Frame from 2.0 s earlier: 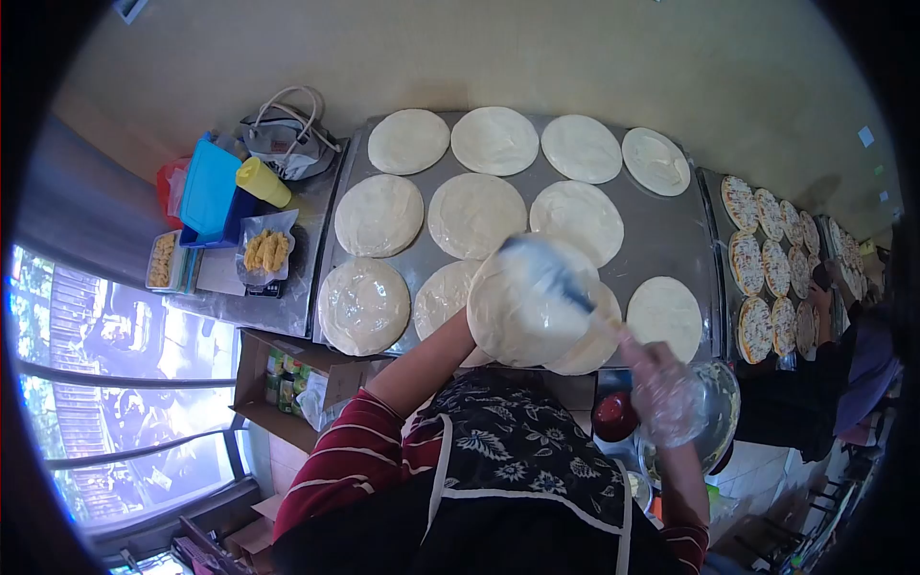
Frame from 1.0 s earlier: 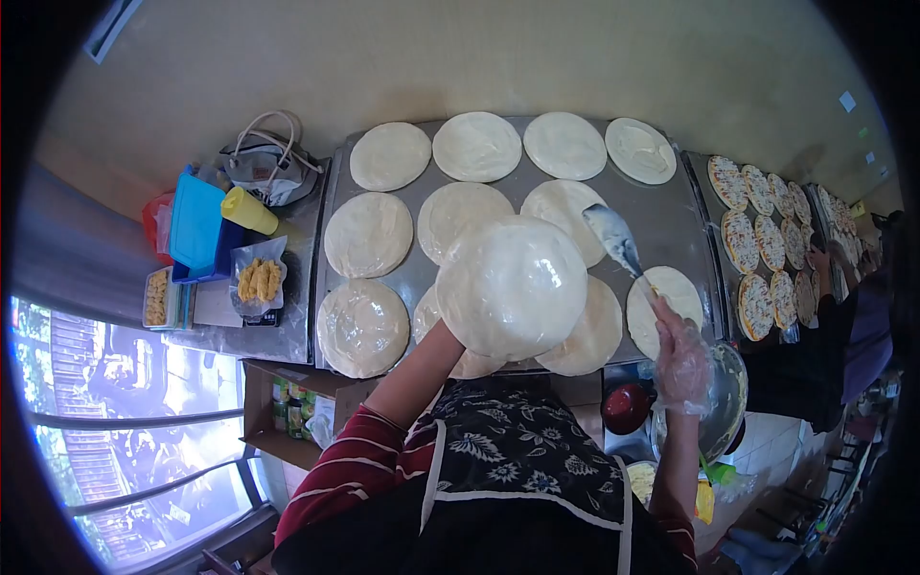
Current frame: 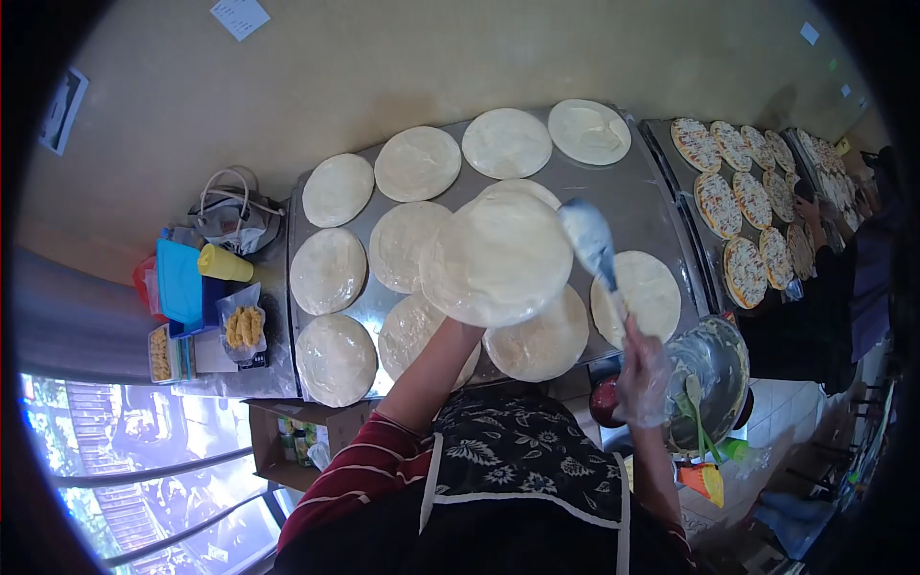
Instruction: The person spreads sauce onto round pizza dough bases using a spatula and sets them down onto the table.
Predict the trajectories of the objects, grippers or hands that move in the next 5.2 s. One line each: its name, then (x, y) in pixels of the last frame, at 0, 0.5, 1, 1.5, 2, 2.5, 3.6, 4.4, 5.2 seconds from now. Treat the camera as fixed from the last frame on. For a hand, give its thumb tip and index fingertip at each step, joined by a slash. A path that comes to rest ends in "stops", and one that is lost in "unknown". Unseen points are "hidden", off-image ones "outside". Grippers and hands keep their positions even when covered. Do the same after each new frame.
spatula with wooden handle: (611, 282) (597, 318) (631, 309) (694, 324) (688, 321) (692, 322) (518, 288) (552, 267) (607, 265)
round pizza dough base: hidden hidden (532, 212) (601, 201) (614, 208) stops
round pizza dough base: (589, 132) (589, 132) (589, 132) (589, 132) (589, 132) (593, 120) (492, 233) (465, 277) (477, 273)
right hand: (628, 346)/(628, 320) (631, 362)/(629, 342) (641, 359)/(645, 336) (685, 371)/(695, 356) (682, 368)/(691, 354) (684, 367)/(690, 357) (564, 341)/(559, 321) (589, 321)/(576, 291) (625, 332)/(619, 301)

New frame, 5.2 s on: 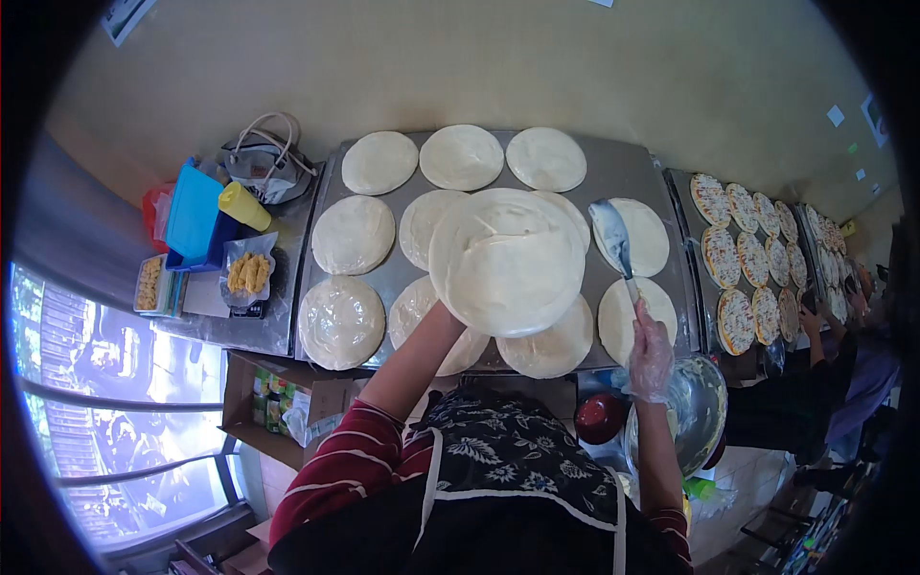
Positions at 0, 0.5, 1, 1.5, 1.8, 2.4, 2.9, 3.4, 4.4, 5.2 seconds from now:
spatula with wooden handle: (628, 273) (607, 291) (586, 289) (595, 296) (577, 342) (630, 311) (623, 306) (601, 309) (600, 301) (609, 311)
round pizza dough base: (507, 262) (507, 298) hidden hidden hidden hidden hidden hidden hidden hidden
left hand: (468, 246)/(495, 235) (477, 288)/(502, 277) unknown
right hand: (633, 336)/(634, 306) (624, 340)/(627, 314) (611, 334)/(607, 312) (618, 347)/(612, 316) (608, 392)/(598, 365) (634, 366)/(633, 343) (635, 358)/(638, 331) (621, 358)/(619, 335) (622, 349)/(617, 324) (627, 363)/(625, 339)

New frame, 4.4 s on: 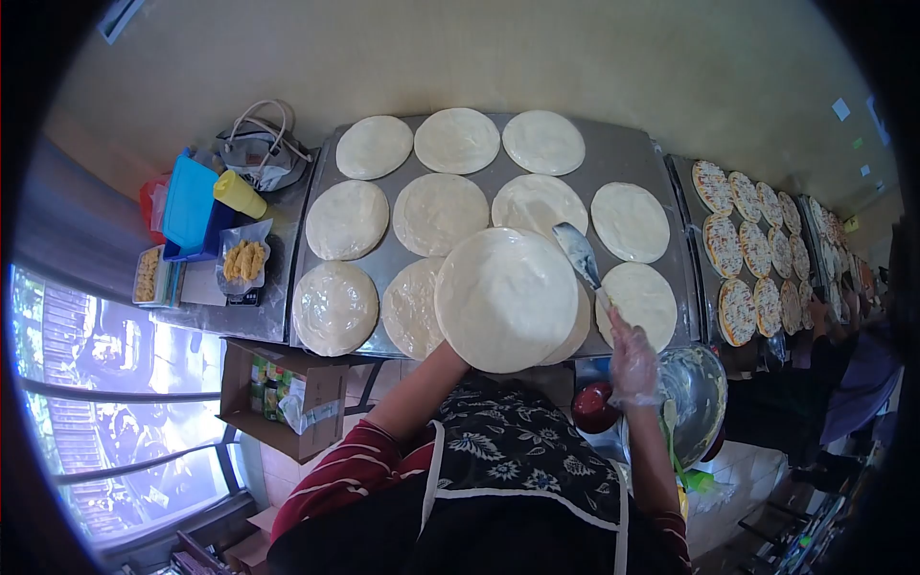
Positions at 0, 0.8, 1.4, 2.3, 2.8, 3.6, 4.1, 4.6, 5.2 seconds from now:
spatula with wooden handle: (597, 286) (606, 297) (590, 321) (593, 362) (633, 367) (632, 359) (623, 342) (627, 379) (660, 337)
round pizza dough base: hidden hidden hidden hidden (552, 308) hidden hidden (557, 297) (597, 326)
right hand: (619, 337)/(614, 310) (624, 351)/(622, 326) (612, 370)/(617, 345) (606, 406)/(610, 388) (643, 410)/(621, 409) (633, 408)/(631, 396) (630, 378)/(643, 363) (644, 407)/(657, 394) (671, 376)/(682, 360)

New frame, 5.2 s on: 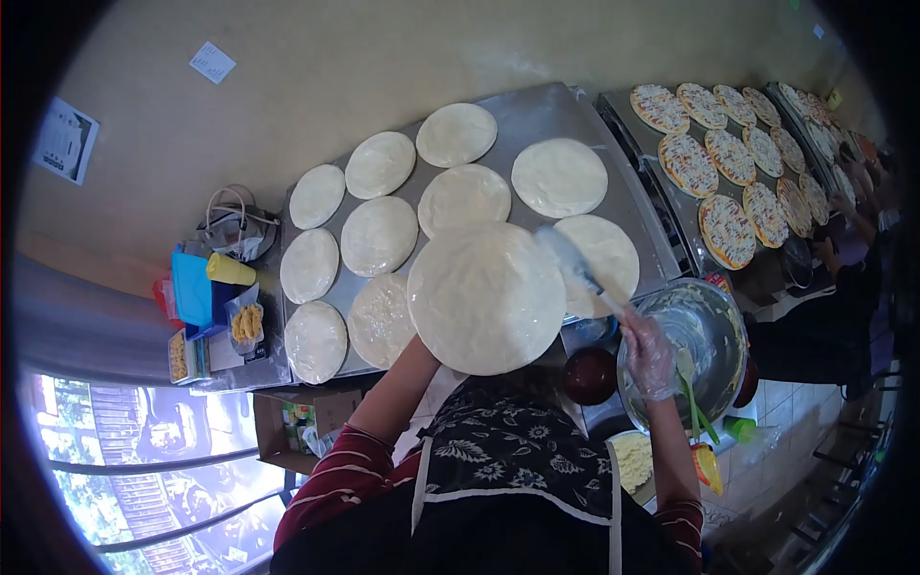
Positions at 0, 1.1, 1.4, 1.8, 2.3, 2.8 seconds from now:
spatula with wooden handle: (597, 287) (677, 372) (702, 420) (684, 433) stops
round pizza dough base: (486, 298) (547, 105) (550, 113) stops
left hand: (468, 276)/(490, 252) (485, 92)/(514, 104) (479, 81)/(489, 107) unknown
right hand: (626, 327)/(629, 306) (650, 415)/(660, 410) (679, 465)/(688, 461) (689, 449)/(693, 446) (694, 432)/(702, 435) (683, 446)/(683, 445)

